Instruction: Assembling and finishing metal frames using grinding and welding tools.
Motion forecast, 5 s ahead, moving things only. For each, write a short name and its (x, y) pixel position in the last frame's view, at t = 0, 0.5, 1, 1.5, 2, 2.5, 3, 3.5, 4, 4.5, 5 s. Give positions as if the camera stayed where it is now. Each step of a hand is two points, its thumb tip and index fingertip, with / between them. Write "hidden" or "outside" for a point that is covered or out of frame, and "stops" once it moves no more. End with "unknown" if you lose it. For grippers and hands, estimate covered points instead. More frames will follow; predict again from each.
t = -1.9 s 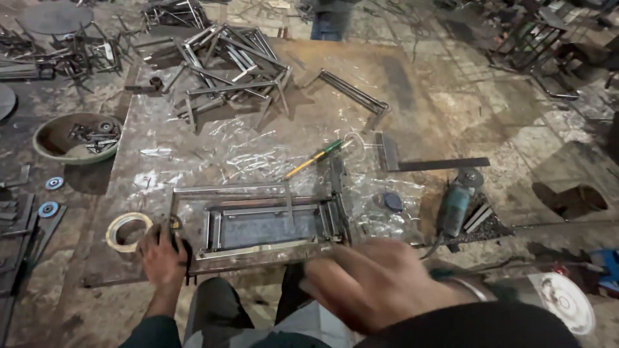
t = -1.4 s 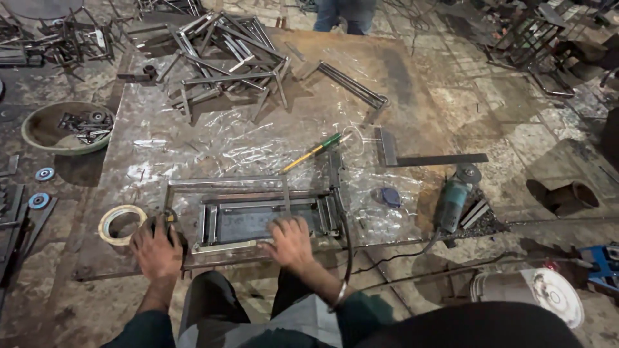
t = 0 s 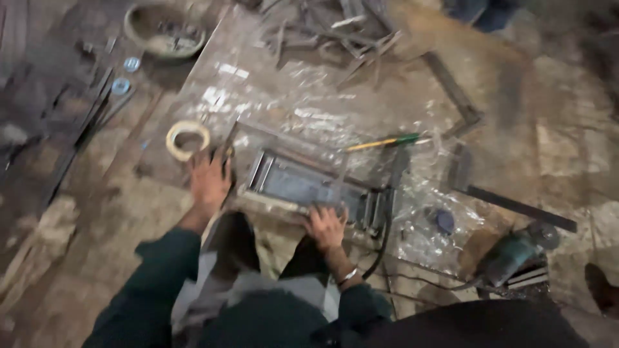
long yellow screwdriver with green handle: (377, 144) (377, 144) (377, 144) (377, 144) (377, 144) (377, 144) (377, 144) (377, 144) (376, 122) (316, 143) (300, 177)
left hand: (228, 161)/(222, 147) (204, 165)/(197, 153) (234, 188)/(232, 181) (234, 192)/(234, 183) (238, 188)/(226, 190) (236, 189)/(227, 186) (234, 192)/(231, 178) (223, 182)/(222, 174) (224, 193)/(218, 180) stops
right hand: (301, 218)/(310, 207) (292, 214)/(304, 201) (292, 213)/(305, 202) (295, 210)/(305, 203) (296, 212)/(306, 204) (296, 212)/(306, 204) (252, 202)/(255, 192) (326, 151)/(332, 145) (355, 121)/(355, 128) (276, 163)/(279, 158) (239, 185)/(244, 180)

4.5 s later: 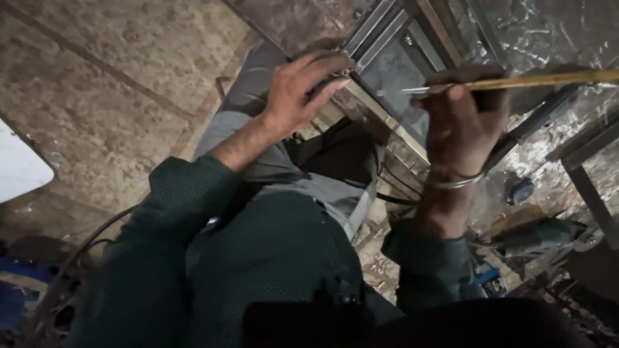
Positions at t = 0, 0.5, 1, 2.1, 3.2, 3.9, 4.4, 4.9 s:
long yellow screwdriver with green handle: (532, 80) (488, 132) (488, 148) (489, 164) (484, 166) (503, 177) (494, 178) (492, 183)
left hand: (345, 84)/(347, 61) (343, 84)/(347, 65) (346, 85)/(350, 65) (349, 86)/(352, 70) (349, 90)/(354, 74) (349, 94)/(353, 75) (348, 97)/(352, 80) (352, 101)/(354, 84)
right hand: (459, 83)/(465, 75) (397, 97)/(410, 94) (393, 100)/(405, 95) (390, 106)/(403, 101) (396, 114)/(408, 110) (413, 125)/(431, 120) (399, 123)/(412, 117) (403, 124)/(416, 121)

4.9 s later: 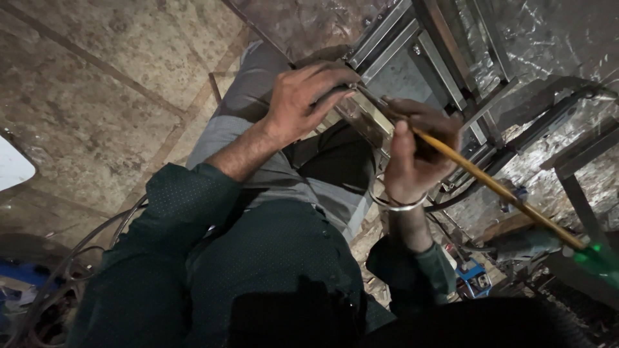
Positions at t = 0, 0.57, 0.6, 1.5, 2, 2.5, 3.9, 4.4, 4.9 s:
long yellow screwdriver with green handle: (495, 187) (491, 183) (490, 182) (490, 179) (577, 136) (581, 34) hidden hidden (541, 40)
left hand: (350, 94)/(352, 76) (351, 95)/(352, 77) (351, 95)/(352, 77) (350, 93)/(352, 75) (351, 93)/(350, 69) (344, 92)/(342, 55) (334, 88)/(333, 46) (176, 124)/(158, 99) (170, 139)/(156, 147)
right hand: (404, 121)/(417, 118) (399, 122)/(412, 118) (398, 122)/(411, 118) (403, 123)/(416, 118) (524, 129)/(540, 118) (547, 68)/(573, 53) (372, 147)/(398, 130) (349, 164)/(354, 152) (322, 136)/(328, 124)

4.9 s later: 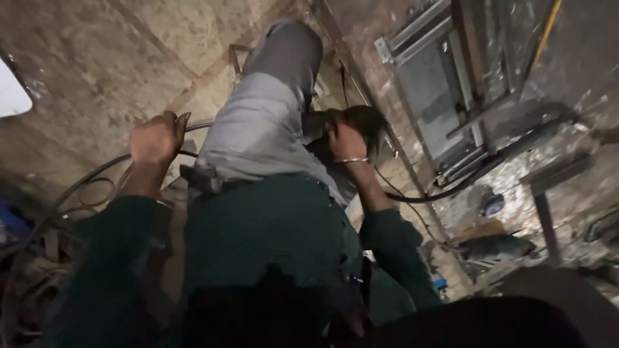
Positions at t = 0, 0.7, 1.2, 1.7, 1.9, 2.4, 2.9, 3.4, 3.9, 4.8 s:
flat brass-coloured metal strip: (419, 64) (419, 64) (419, 64) (235, 90) (243, 92) (165, 148) (350, 151) (439, 165) (439, 141) (436, 152)
left hand: (187, 117)/(173, 124) (146, 177)/(133, 192) (185, 258)/(174, 269) (165, 210)/(145, 223) (162, 192)/(146, 205) (190, 165)/(178, 173) (204, 154)/(201, 178) (320, 109)/(312, 105) (396, 113)/(397, 89) (391, 119)/(388, 101)
right hand: (327, 126)/(333, 117) (246, 100)/(251, 96) (210, 94)/(216, 84) (227, 96)/(233, 87) (233, 96)/(238, 85) (187, 147)/(172, 113) (362, 169)/(380, 139) (400, 143)/(413, 122) (403, 119)/(417, 114) (403, 130)/(421, 116)

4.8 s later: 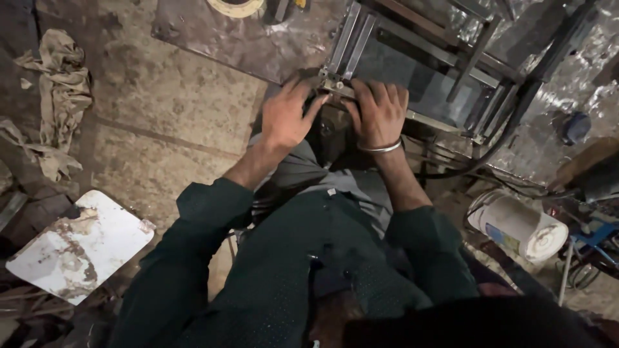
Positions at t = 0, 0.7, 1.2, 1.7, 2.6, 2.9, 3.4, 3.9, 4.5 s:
flat brass-coloured metal strip: (397, 109) (357, 107) stops
long thin metal rod: (565, 271) (565, 271) (565, 271) (583, 278) (421, 121) (526, 129) outside outside (467, 110)
teal angle grinder: (600, 179) (600, 179) (600, 179) (600, 179) (600, 179) (600, 179) outside outside (472, 101)
left hand: (324, 97)/(317, 80) (316, 86)/(300, 59) unknown
right hand: (345, 102)/(354, 82) (362, 131)/(385, 107) (396, 201)/(404, 184) (574, 276)/(553, 255) (404, 124)/(393, 132) (501, 133)/(497, 133) (603, 149)/outside (617, 161)/(616, 180) (441, 147)/(485, 132)

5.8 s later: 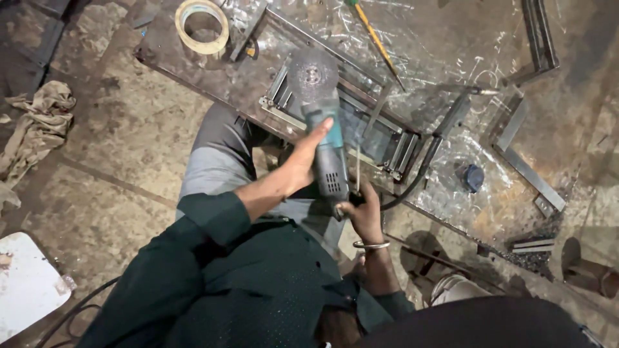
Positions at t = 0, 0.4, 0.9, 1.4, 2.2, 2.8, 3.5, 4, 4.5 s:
long thin metal rod: (358, 179) (359, 182) (399, 167) (398, 159) (400, 162) (401, 165) (394, 161) stops
left hand: (326, 124)/(336, 132) (337, 130)/(343, 139) (334, 123)/(336, 125) (338, 129)/(335, 127) stops
right hand: (333, 205)/(351, 174) (343, 201)/(352, 177) (394, 170)/(393, 156) (389, 150)/(383, 136) (387, 155)/(380, 137) (385, 155)/(381, 137) (379, 150)/(377, 136) (378, 148)/(377, 136) (377, 145)/(377, 135)

